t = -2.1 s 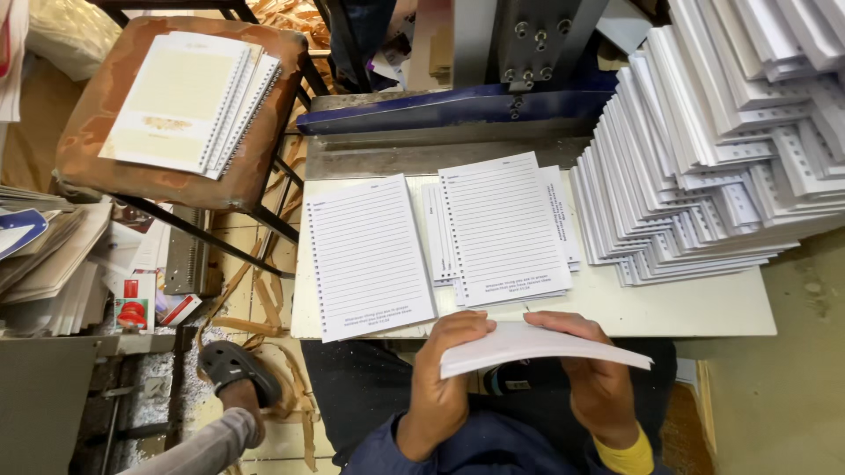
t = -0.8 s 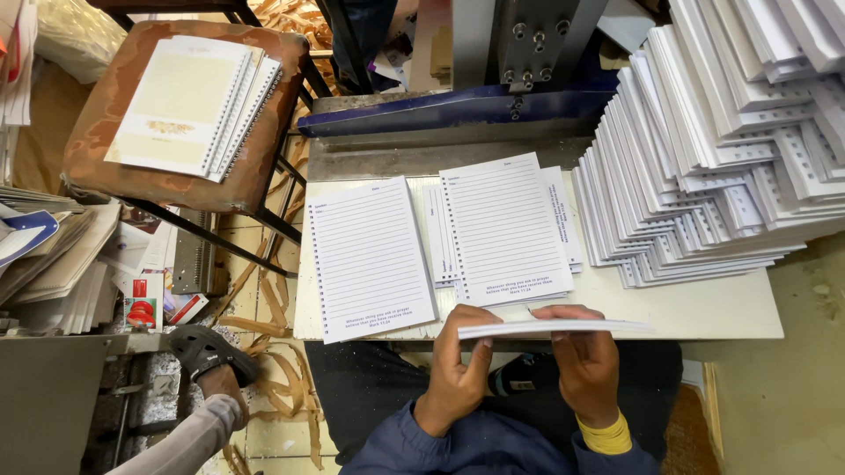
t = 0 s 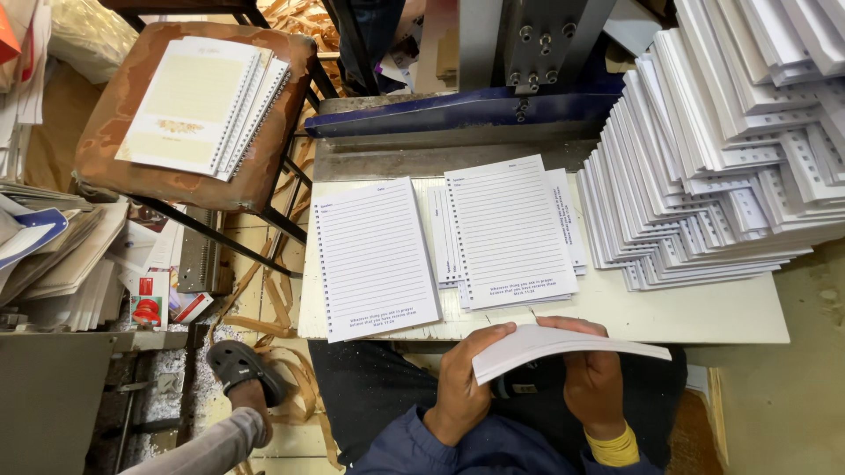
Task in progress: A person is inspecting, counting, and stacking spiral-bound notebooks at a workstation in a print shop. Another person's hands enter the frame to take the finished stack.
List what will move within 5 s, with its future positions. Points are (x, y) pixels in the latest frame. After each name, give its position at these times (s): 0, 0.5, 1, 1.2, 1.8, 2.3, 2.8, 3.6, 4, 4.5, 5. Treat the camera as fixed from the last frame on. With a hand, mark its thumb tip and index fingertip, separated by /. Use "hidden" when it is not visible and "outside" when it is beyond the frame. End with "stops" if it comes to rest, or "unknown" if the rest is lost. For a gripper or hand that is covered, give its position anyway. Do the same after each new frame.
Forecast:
bundle of punched lined sheets: (565, 343) (560, 338) (560, 339) (515, 340) (355, 283) (518, 230) (517, 215) (511, 219) stops
bundle of punched lined sheets: (375, 260) (375, 260) (375, 260) (375, 260) (375, 260) (375, 260) (375, 260) (375, 260) (375, 260) (369, 256) (383, 242)
left hand: (493, 356)/(506, 337) (480, 357)/(503, 337) (482, 357)/(504, 338) (471, 363)/(484, 362) (381, 339)/(366, 307) (467, 283)/(475, 267) (489, 275)/(500, 276) (490, 279)/(503, 281) (452, 331)/(461, 316) (365, 274)/(379, 271) (392, 264)/(378, 265)
right hand: (569, 341)/(550, 329) (570, 345)/(547, 330) (567, 343)/(549, 329) (562, 367)/(556, 338) (539, 341)/(526, 331) (588, 268)/(581, 249) (604, 242)/(606, 223) (591, 244)/(596, 221) (591, 276)/(596, 264) (425, 325)/(451, 340) (438, 328)/(447, 340)

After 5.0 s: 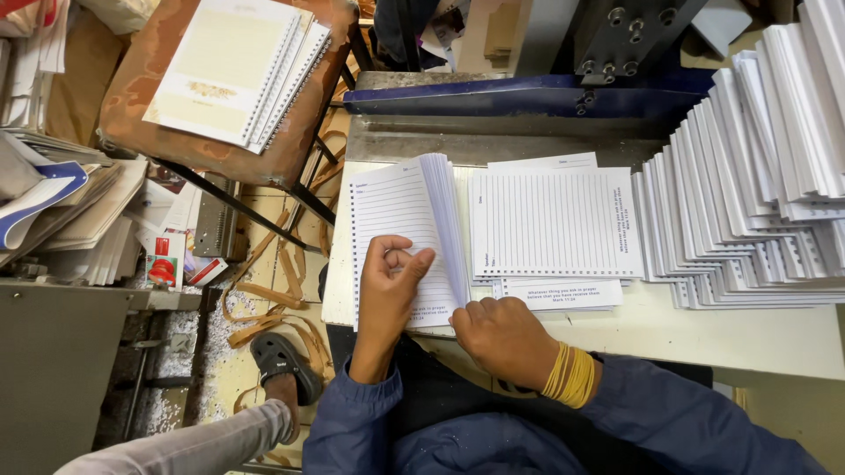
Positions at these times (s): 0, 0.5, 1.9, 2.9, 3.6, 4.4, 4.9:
bundle of punched lined sheets: (422, 234) (421, 231) (407, 225) stops
left hand: (430, 257)/(413, 255) (447, 269)/(416, 258) (453, 278)/(409, 239) (420, 279)/(411, 237) (453, 278)/(407, 234) (459, 287)/(412, 244) (453, 288)/(411, 244)

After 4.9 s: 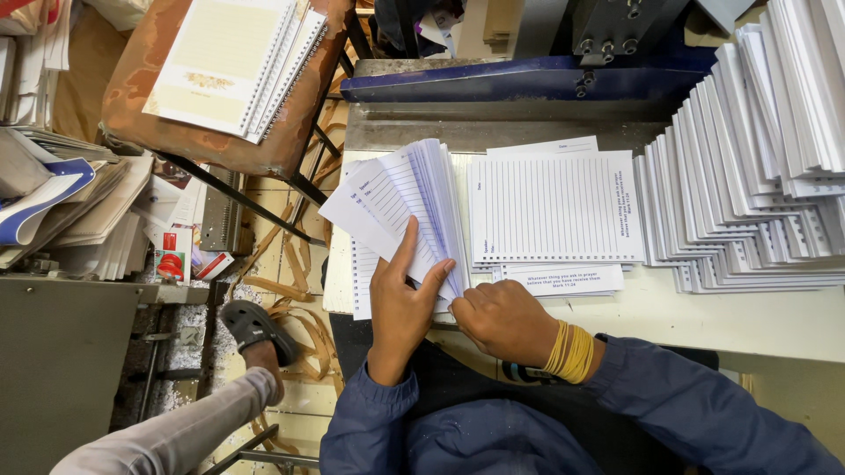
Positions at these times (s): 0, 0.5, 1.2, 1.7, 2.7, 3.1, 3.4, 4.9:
left hand: (453, 274)/(411, 231) (425, 278)/(379, 215) (461, 268)/(409, 230) (454, 264)/(407, 224) (465, 276)/(404, 230) (462, 276)/(403, 231) (460, 278)/(404, 234) (459, 273)/(402, 227)

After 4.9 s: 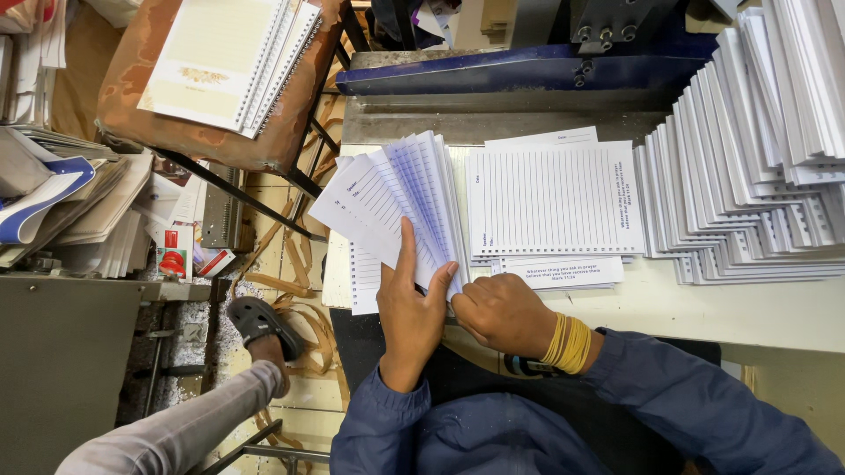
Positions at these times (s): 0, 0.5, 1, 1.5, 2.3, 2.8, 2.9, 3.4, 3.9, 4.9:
left hand: (456, 267)/(398, 221) (453, 267)/(395, 219) (467, 268)/(410, 225) (462, 271)/(409, 226) (427, 265)/(399, 212) (451, 263)/(406, 226) (452, 264)/(406, 226) (452, 262)/(407, 222) (418, 270)/(392, 226) (451, 268)/(405, 230)

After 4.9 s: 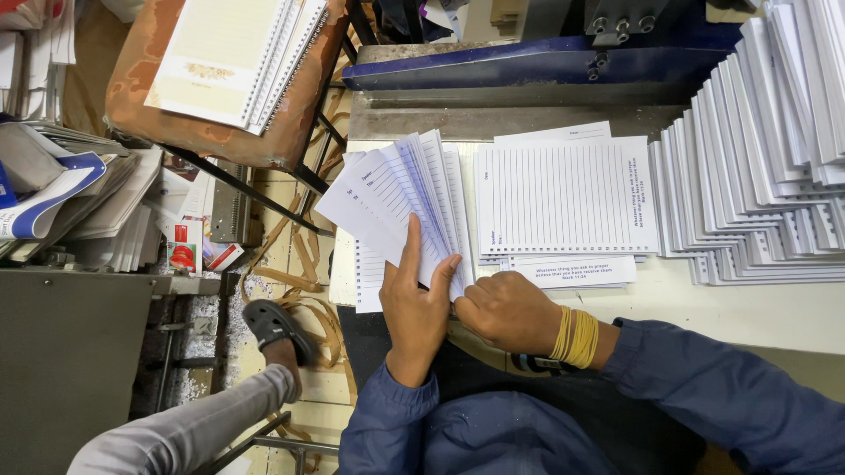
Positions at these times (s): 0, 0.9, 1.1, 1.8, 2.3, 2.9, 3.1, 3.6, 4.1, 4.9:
bundle of punched lined sheets: (392, 205) (379, 214) (390, 224) (520, 268) (614, 342) (609, 227) (579, 189) (568, 200) stops
bundle of punched lined sheets: hidden (420, 237) (420, 237) (420, 237) (420, 237) (420, 237) (420, 237) (420, 237) (416, 237) (405, 221)
left hand: (459, 266)/(411, 227) (441, 261)/(406, 223) (427, 270)/(359, 227) (442, 309)/(454, 275) (524, 347)/(547, 333) (542, 296)/(518, 249) (534, 257)/(502, 209) (556, 260)/(503, 220) (424, 265)/(438, 261) (452, 266)/(420, 253)
right hand: (457, 316)/(481, 320) (458, 318)/(480, 316) (456, 277)/(453, 263) (568, 297)/(621, 333) (631, 346)/(616, 322) (662, 298)/(696, 256) (638, 248)/(662, 213) (618, 240)/(643, 208) (465, 305)/(492, 320) (462, 312)/(479, 325)

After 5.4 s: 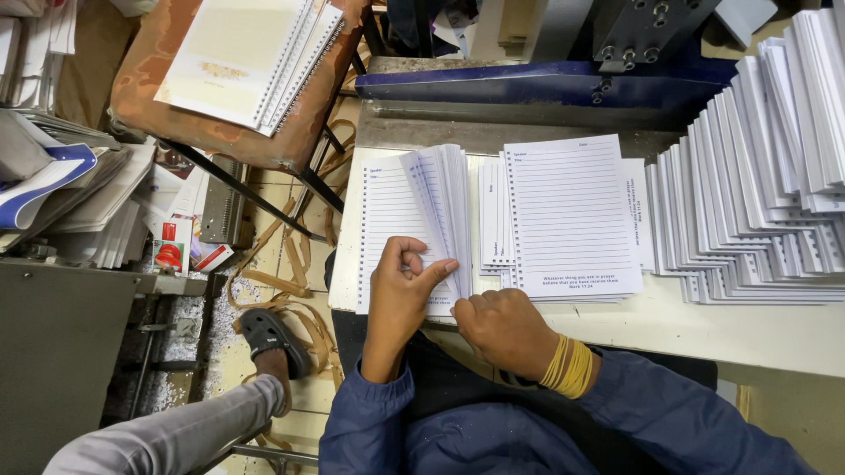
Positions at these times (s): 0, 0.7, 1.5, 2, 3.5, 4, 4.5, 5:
bundle of punched lined sheets: (426, 224) (408, 217) stops
left hand: (455, 269)/(424, 260) (442, 262)/(438, 255) (456, 265)/(416, 228) (418, 285)/(427, 238) (426, 278)/(423, 236) (463, 279)/(415, 235) (455, 273)/(401, 219) (468, 282)/(426, 242)

